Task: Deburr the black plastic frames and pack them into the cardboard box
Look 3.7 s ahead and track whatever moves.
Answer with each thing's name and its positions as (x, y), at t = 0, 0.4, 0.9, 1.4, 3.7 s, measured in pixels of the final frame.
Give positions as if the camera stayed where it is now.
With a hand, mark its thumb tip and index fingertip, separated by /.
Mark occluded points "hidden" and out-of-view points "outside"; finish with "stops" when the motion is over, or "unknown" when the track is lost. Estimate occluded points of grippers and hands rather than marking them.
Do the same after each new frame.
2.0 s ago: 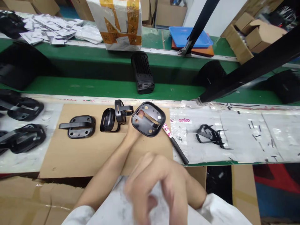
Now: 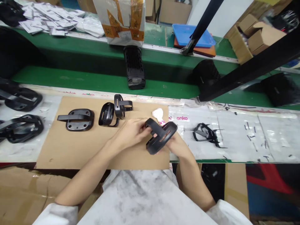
black plastic frame with handle: (161, 136) (148, 130) (148, 124) (152, 116) (149, 117)
hammer with white-wrapped head: (164, 127) (166, 130) (176, 134) (164, 137) (173, 117)
left hand: (150, 127)/(147, 132) (138, 126)/(138, 127) (139, 122)/(138, 122) (142, 117)/(141, 117) (150, 119)/(150, 124)
right hand: (153, 135)/(154, 139) (167, 136)/(170, 132) (180, 140)/(175, 133) (167, 145)/(164, 136) (161, 133)/(163, 126)

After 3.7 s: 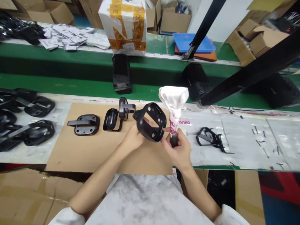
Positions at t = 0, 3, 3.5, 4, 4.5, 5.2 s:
black plastic frame with handle: (150, 122) (154, 118) (146, 129) (152, 148) (147, 140) outside
hammer with white-wrapped head: (174, 122) (171, 136) (172, 139) (169, 134) stops
left hand: (152, 124)/(152, 128) (147, 119)/(146, 120) (153, 122)/(154, 124) (155, 127)/(149, 128) (130, 136)/(137, 144) outside
right hand: (162, 137)/(164, 131) (171, 144)/(171, 132) (173, 142)/(169, 132) (162, 136)/(156, 123) (161, 134)/(156, 121) unknown

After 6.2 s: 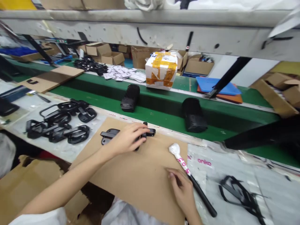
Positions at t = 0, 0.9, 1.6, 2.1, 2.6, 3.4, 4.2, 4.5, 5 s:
black plastic frame with handle: (147, 131) hidden (166, 139) (167, 141) (165, 140) (165, 140) (167, 145) (168, 149) (167, 151)
thin bent black strip: hidden (234, 184) (201, 154) (163, 148) (162, 147) (161, 147) hidden hidden hidden
right hand: (171, 173)/(167, 171) (226, 182)/(230, 185) (207, 160)/(209, 161) (169, 157)/(166, 154) (170, 157)/(163, 151) (166, 154)/(161, 148) (176, 144)/(178, 139) (179, 144)/(175, 139) (178, 144)/(173, 140)

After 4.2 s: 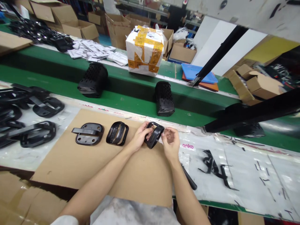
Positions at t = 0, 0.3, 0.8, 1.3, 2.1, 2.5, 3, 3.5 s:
black plastic frame with handle: (154, 135) (156, 139) (155, 140) (156, 142) (157, 146) stops
left hand: (155, 128)/(152, 127) (157, 131)/(157, 129) (157, 129)/(158, 132) (156, 127)/(158, 133) (155, 129)/(154, 137) (156, 128)/(156, 137) (158, 130)/(158, 135) (159, 132)/(159, 135)
right hand: (163, 133)/(165, 128) (166, 133)/(163, 128) (165, 133)/(160, 130) (167, 133)/(162, 129) (167, 136)/(161, 132) (168, 135)/(162, 132) stops

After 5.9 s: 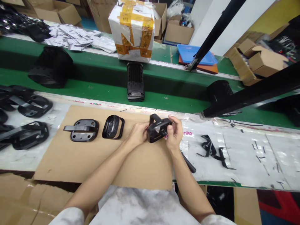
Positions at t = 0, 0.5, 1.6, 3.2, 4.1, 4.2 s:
black plastic frame with handle: (159, 128) (147, 134) (153, 130) (152, 119) (151, 124) (152, 127)
hammer with white-wrapped head: (180, 152) (180, 152) (180, 152) (180, 152) (175, 147) (179, 147)
left hand: (151, 129)/(152, 131) (150, 122)/(150, 126) (144, 121)/(142, 127) (147, 123)/(148, 127) (144, 123)/(140, 128) (144, 125)/(140, 129)
right hand: (169, 125)/(168, 118) (154, 134)/(152, 131) (154, 129)/(155, 123) (171, 125)/(168, 117) (178, 156)/(180, 155) (182, 155)/(180, 157)

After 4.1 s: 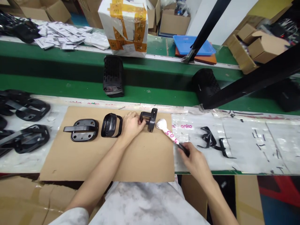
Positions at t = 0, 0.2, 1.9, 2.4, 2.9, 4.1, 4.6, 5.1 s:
black plastic frame with handle: (150, 119) (152, 123) (154, 120) (153, 124) (152, 129) (154, 118) stops
hammer with white-wrapped head: (176, 141) (179, 141) (170, 144) (194, 129) (168, 131) (175, 138) (176, 135) hidden
right hand: (179, 149)/(181, 148) (183, 148)/(180, 150) (174, 152)/(172, 144) (178, 143)/(185, 136) (162, 143)/(162, 142) (176, 146)/(175, 135) (176, 149)/(177, 136) unknown

